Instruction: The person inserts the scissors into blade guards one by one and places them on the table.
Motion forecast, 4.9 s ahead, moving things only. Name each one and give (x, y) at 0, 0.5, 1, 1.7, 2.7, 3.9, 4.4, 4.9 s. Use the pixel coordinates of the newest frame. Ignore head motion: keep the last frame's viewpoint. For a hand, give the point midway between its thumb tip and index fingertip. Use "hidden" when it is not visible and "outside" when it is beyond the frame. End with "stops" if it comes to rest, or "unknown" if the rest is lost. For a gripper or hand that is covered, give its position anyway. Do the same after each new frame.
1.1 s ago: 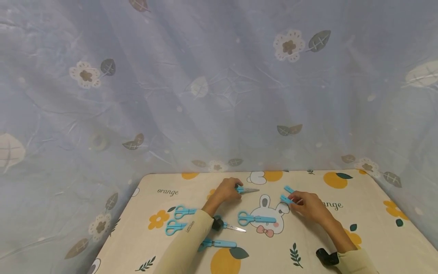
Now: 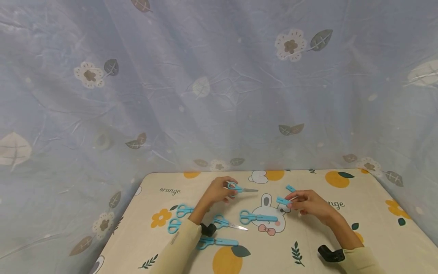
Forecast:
light blue blade guard: (285, 202) (282, 200) (280, 199) (278, 198) (273, 195) (272, 194) (269, 197) (267, 196)
right hand: (287, 202) (283, 201) (282, 199) (279, 198) (274, 195) (273, 194) (269, 196) (268, 195)

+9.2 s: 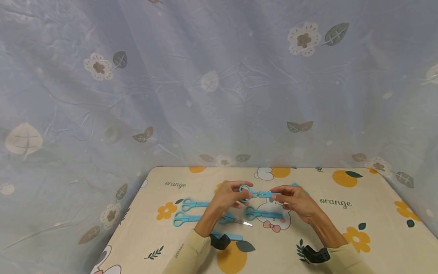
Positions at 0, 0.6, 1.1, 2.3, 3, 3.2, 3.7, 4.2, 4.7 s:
light blue scissors: (258, 194) (259, 196) (260, 197) (260, 196) (257, 196) (255, 196) (244, 187) (237, 190) (236, 194)
light blue blade guard: (270, 195) (270, 197) (271, 198) (271, 197) (268, 197) (266, 197) (254, 188) (247, 192) (245, 196)
left hand: (251, 189) (254, 190) (255, 191) (252, 190) (246, 189) (244, 189) (232, 181) (226, 184) (226, 187)
right hand: (271, 194) (269, 196) (267, 197) (268, 196) (273, 196) (275, 196) (279, 197) (286, 198) (298, 199)

